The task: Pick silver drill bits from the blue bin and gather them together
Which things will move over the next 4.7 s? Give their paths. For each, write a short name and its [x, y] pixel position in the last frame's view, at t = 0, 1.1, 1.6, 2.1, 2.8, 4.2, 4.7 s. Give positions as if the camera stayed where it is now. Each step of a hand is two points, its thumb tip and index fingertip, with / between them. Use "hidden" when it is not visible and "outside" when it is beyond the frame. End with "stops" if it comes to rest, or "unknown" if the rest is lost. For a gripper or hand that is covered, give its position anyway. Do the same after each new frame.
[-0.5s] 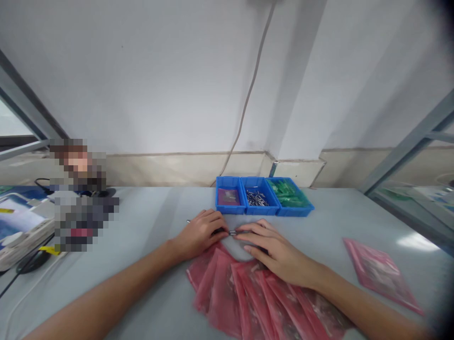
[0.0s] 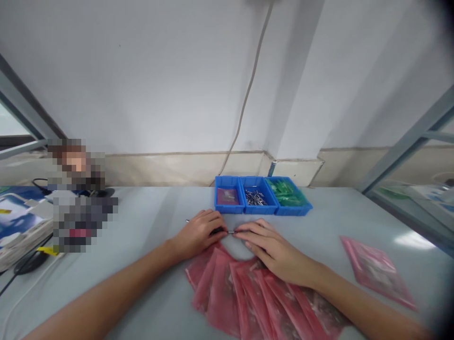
small bunch of silver drill bits: [233, 231] [241, 227] [252, 223] [253, 227] [251, 231] [266, 225] [269, 229]
right hand: [250, 243]/[232, 237] [249, 236]/[241, 232] [254, 230]/[249, 233] [255, 228]/[248, 227] [253, 233]/[245, 233] [260, 224]/[252, 221] [258, 226]/[258, 233]

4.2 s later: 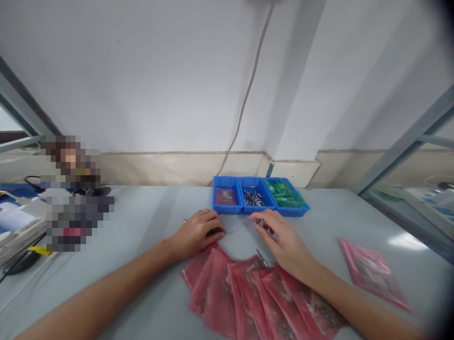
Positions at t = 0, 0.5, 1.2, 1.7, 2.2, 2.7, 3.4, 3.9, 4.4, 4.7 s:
small bunch of silver drill bits: [264, 226] [267, 230] [269, 227] [272, 226] [272, 225] [269, 216] [266, 218] [261, 223] [259, 214] [258, 211]
right hand: [258, 224]/[250, 221] [256, 227]/[255, 234] [256, 223]/[261, 234] [264, 217]/[261, 232] [261, 218]/[265, 235] [265, 213]/[255, 211] [261, 217]/[256, 217] [256, 222]/[258, 224] [259, 214]/[256, 216] [259, 213]/[262, 223]

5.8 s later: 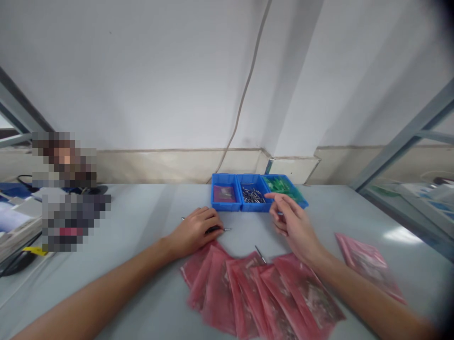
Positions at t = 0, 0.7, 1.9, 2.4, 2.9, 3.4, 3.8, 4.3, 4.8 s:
small bunch of silver drill bits: hidden hidden [237, 225] [236, 226] [235, 228] [233, 230] [245, 221] [253, 226] [254, 225]
single silver drill bit: [260, 254] [260, 254] [260, 254] [260, 254] [260, 254] [260, 254] [260, 254] [263, 255] [258, 235]
left hand: [222, 231]/[223, 231] [222, 230]/[221, 230] [223, 233]/[225, 232] [223, 232]/[227, 230] [223, 232]/[230, 227] [223, 231]/[228, 228] [221, 230]/[221, 225] [218, 236]/[218, 223] [216, 246]/[214, 219]
right hand: [275, 195]/[267, 197] [245, 235]/[240, 241] [246, 230]/[241, 234] [247, 232]/[234, 228] [247, 234]/[233, 231] [245, 236]/[233, 233] [250, 223]/[244, 226] [252, 246]/[261, 240] [259, 229]/[250, 227]

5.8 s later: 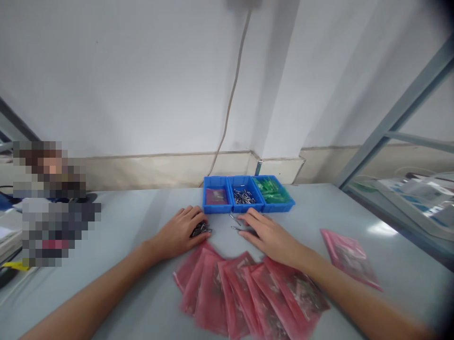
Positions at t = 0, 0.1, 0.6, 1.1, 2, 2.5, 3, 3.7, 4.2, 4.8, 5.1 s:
small bunch of silver drill bits: [241, 226] [241, 226] [235, 227] [234, 226] [230, 229] [231, 230] stops
left hand: [210, 234]/[207, 227] [210, 234]/[207, 229] [212, 234]/[208, 228] [212, 234]/[213, 226] [211, 234]/[215, 229] [211, 234]/[215, 230] [212, 235]/[213, 230] [212, 235]/[212, 230] [211, 235]/[212, 231] [212, 235]/[218, 228] [213, 237]/[219, 230]
right hand: [242, 231]/[235, 219] [242, 231]/[235, 221] [240, 228]/[237, 229] [240, 228]/[239, 233] [239, 234]/[227, 232] [239, 234]/[225, 229] [238, 235]/[227, 232] [237, 235]/[225, 229] [237, 235]/[225, 224] [235, 236]/[222, 225] [234, 237]/[223, 225]

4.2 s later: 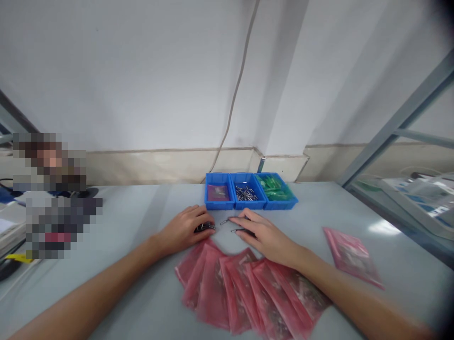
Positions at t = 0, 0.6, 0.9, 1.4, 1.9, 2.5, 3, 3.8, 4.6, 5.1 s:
small bunch of silver drill bits: [236, 230] [235, 230] [235, 229] [239, 230] [238, 227] [249, 213] [248, 215] [248, 215] [250, 211] [245, 217]
right hand: [239, 232]/[227, 220] [237, 232]/[224, 221] [236, 233]/[225, 221] [239, 230]/[238, 231] [242, 225]/[239, 231] [248, 210]/[244, 216] [244, 215]/[246, 218] [245, 215]/[247, 218] [248, 208]/[245, 215] [244, 217]/[247, 220]

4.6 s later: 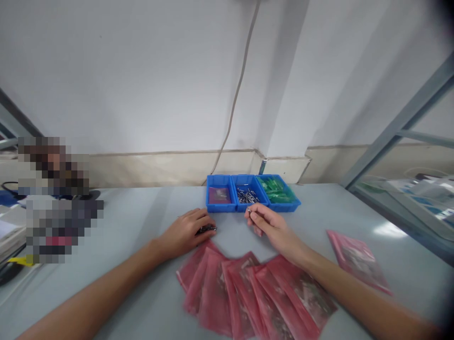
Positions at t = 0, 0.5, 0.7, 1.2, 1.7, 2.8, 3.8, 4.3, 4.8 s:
small bunch of silver drill bits: [252, 214] [247, 220] [247, 219] [251, 213] [245, 217] [245, 221] [252, 199] hidden hidden
right hand: [250, 211]/[247, 218] [246, 220]/[249, 223] [247, 220]/[249, 222] [250, 213]/[246, 221] [245, 219]/[245, 220] [243, 223]/[246, 225] [258, 198]/[254, 205] [237, 241]/[228, 238] [237, 244]/[223, 235]

